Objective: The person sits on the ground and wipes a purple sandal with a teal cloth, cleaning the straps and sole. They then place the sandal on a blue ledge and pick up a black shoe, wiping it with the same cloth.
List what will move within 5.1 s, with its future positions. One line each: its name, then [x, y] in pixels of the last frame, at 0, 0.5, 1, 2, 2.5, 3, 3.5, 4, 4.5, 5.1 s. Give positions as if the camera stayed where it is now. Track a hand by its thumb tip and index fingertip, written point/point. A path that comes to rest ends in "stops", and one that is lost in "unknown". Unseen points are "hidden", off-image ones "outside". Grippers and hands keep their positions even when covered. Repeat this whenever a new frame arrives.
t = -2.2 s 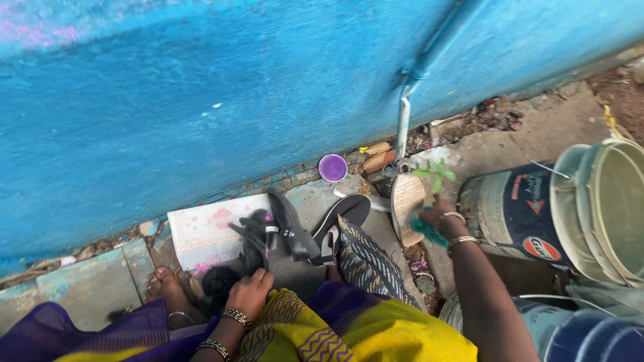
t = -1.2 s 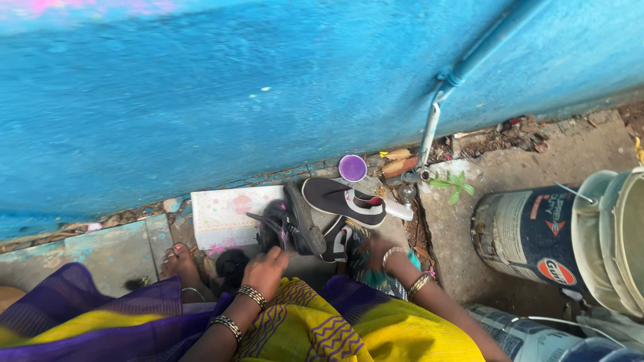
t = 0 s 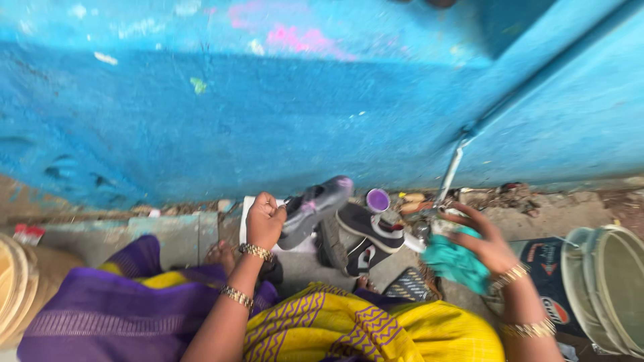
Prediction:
black strap shoe: [314, 211] [329, 227] [331, 219] [334, 223] [335, 237] [362, 209] [328, 225] [307, 205] [316, 210] [318, 216]
teal cloth: [455, 259] [394, 250] [389, 195] [382, 182] [351, 195] [334, 230] [364, 189] [376, 219] [351, 233] [367, 202]
left hand: [284, 208]/[277, 209] [275, 218]/[280, 210] [323, 244]/[333, 240] [311, 253]/[306, 214] [319, 256]/[312, 222] [318, 251]/[308, 224] [311, 236]/[305, 217] [293, 220]/[290, 204] [307, 232]/[295, 211] [299, 231]/[324, 223]
right hand: [454, 238]/[453, 212] [389, 223]/[372, 171] [392, 198]/[402, 170] [386, 205]/[381, 186] [369, 214]/[358, 193] [327, 260]/[311, 238] [358, 232]/[345, 201] [376, 242]/[363, 221] [351, 249]/[333, 199] [372, 216]/[366, 177]

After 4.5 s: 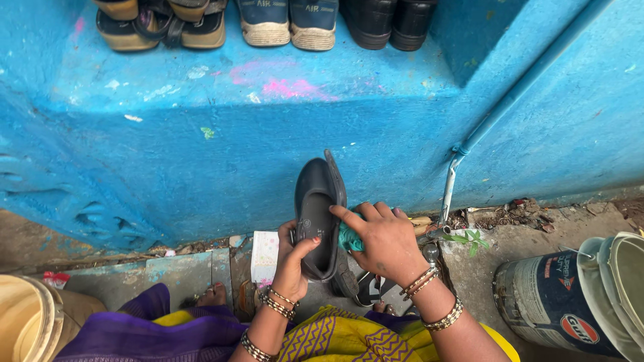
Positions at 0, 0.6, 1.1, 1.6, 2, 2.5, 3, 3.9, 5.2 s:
black strap shoe: [318, 216] [319, 221] [311, 212] [322, 194] [306, 199] [327, 205] [335, 212] [310, 211] [319, 210]
teal cloth: [350, 234] [361, 206] [345, 262] [331, 262] [342, 257] [345, 228] [360, 252] [389, 268] [361, 282]
left hand: [313, 239]/[302, 221] [306, 238]/[327, 230] [293, 227]/[309, 223] [327, 246]/[305, 220] [316, 237]/[297, 218] [334, 253]/[308, 221] [324, 243]/[315, 216] [289, 222]/[302, 217] [285, 225]/[292, 235]
right hand: [351, 249]/[332, 206] [367, 218]/[359, 185] [359, 273]/[332, 252] [350, 241]/[339, 223] [355, 234]/[340, 223] [338, 226]/[346, 210] [353, 230]/[345, 207] [392, 262]/[373, 254] [373, 270]/[358, 262]

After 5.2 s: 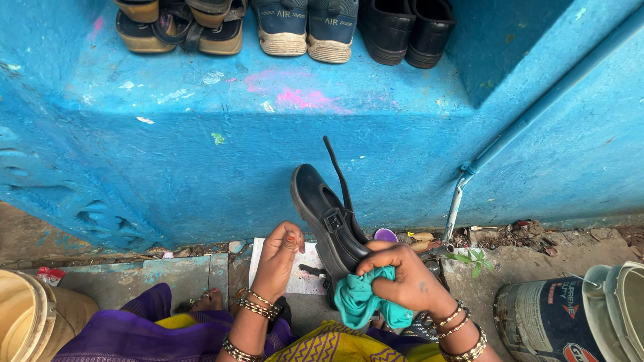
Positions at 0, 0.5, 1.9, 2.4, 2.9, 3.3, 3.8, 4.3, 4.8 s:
black strap shoe: [328, 221] [367, 203] [311, 228] [318, 226] [332, 240] [303, 227] [299, 238] [289, 233] [279, 227]
teal cloth: [366, 298] [402, 287] [394, 316] [356, 242] [376, 319] [398, 271] [374, 254] [353, 256] [392, 257]
left hand: [292, 234]/[298, 245] [294, 244]/[290, 247] [312, 249]/[324, 232] [336, 268]/[335, 237] [347, 276]/[332, 224] [308, 246]/[313, 232] [290, 258]/[318, 214] [282, 248]/[309, 206] [275, 235]/[290, 209]
right hand: [379, 286]/[363, 277] [418, 273]/[400, 267] [419, 308]/[392, 297] [364, 265]/[354, 242] [359, 289]/[355, 278] [394, 259]/[390, 247] [392, 238]/[376, 218] [371, 239]/[348, 237] [404, 243]/[385, 225]

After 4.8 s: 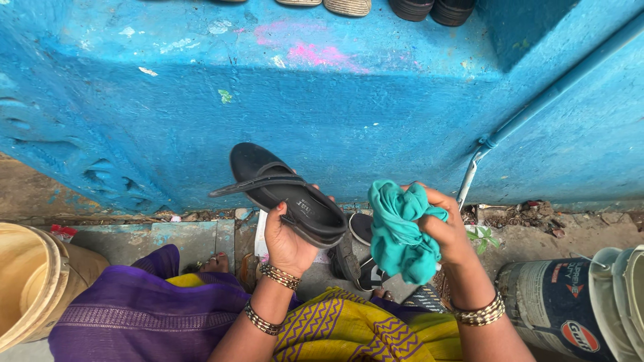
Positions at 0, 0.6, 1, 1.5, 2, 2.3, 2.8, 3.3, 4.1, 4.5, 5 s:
black strap shoe: [287, 195] [307, 196] [338, 179] [342, 180] [345, 180] [372, 166] [330, 191] [337, 211] [361, 204] [365, 200] [359, 216]
teal cloth: [402, 231] [351, 259] [381, 227] [385, 230] [391, 225] [419, 215] [388, 220] [429, 213] [383, 212] [386, 224] [408, 191]
left hand: [282, 203]/[298, 178] [286, 194]/[325, 193] [347, 261]/[350, 254] [308, 226]/[318, 249] [267, 194]/[280, 207] [267, 223]/[258, 219] [298, 206]/[329, 200] [323, 240]/[330, 202] [367, 267]/[348, 214] [361, 257]/[341, 211] [368, 269]/[345, 210]
right hand: [415, 218]/[396, 198] [366, 250]/[348, 230] [380, 231]/[374, 219] [384, 232]/[376, 222] [389, 232]/[382, 224] [410, 227]/[407, 219] [373, 251]/[367, 244] [444, 208]/[441, 196] [385, 233]/[368, 221] [366, 247]/[352, 228] [405, 216]/[391, 193]

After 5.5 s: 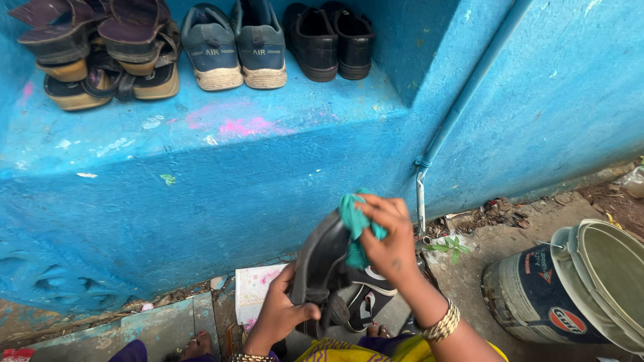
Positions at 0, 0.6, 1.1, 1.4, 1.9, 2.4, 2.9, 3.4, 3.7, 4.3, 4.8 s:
black strap shoe: [322, 263] [331, 287] [287, 255] [302, 268] [283, 271] [289, 268] [300, 260] [285, 248] [287, 246] [262, 238] [250, 248]
teal cloth: [356, 223] [369, 219] [305, 273] [340, 206] [326, 241] [320, 234] [330, 217] [298, 274] [315, 262] stops
left hand: [317, 310]/[314, 262] [295, 288]/[345, 306] [260, 261]/[309, 266] [271, 263]/[324, 285] [263, 268]/[313, 275] [261, 270]/[309, 280] [270, 256]/[316, 268] [258, 252]/[294, 250] [262, 250]/[296, 248] [269, 249]/[284, 240] [267, 252]/[274, 247]
right hand: [357, 230]/[347, 209] [374, 241]/[357, 222] [322, 285]/[299, 273] [347, 226]/[331, 209] [329, 262]/[312, 250] [333, 257]/[312, 238] [333, 240]/[315, 222] [318, 278]/[292, 256] [323, 262]/[308, 243] [306, 291]/[287, 266] [303, 287]/[286, 264]

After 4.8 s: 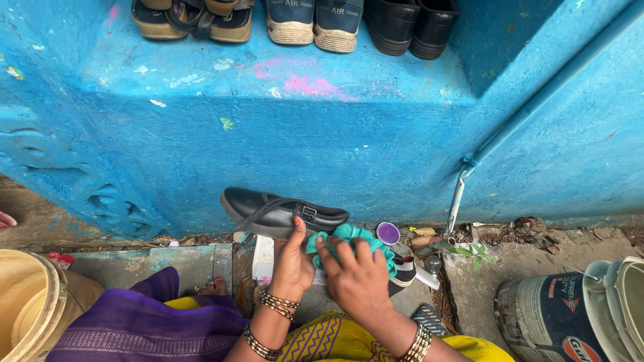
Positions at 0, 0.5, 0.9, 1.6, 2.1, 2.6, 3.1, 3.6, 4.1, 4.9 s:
black strap shoe: [284, 213] [287, 225] [281, 222] [294, 225] [323, 225] [345, 255] [357, 243] [358, 241] [361, 230] [360, 208]
teal cloth: [350, 242] [354, 236] [361, 227] [350, 239] [359, 247] [389, 206] [425, 182] [406, 181] [395, 192] [368, 232]
left hand: [300, 220]/[306, 217] [312, 229]/[319, 224] [289, 223]/[310, 211] [296, 228]/[321, 220] [300, 225]/[338, 224] [313, 239]/[360, 255] [340, 240]/[342, 229] [339, 239]/[341, 219] [366, 258]/[332, 209] [332, 246]/[326, 216]
right hand: [332, 262]/[320, 236] [333, 251]/[326, 230] [348, 251]/[335, 225] [350, 261]/[330, 243] [363, 253]/[355, 241] [394, 217]/[386, 207] [429, 186]/[427, 171] [407, 196]/[399, 182] [395, 208]/[385, 189] [344, 248]/[340, 235]

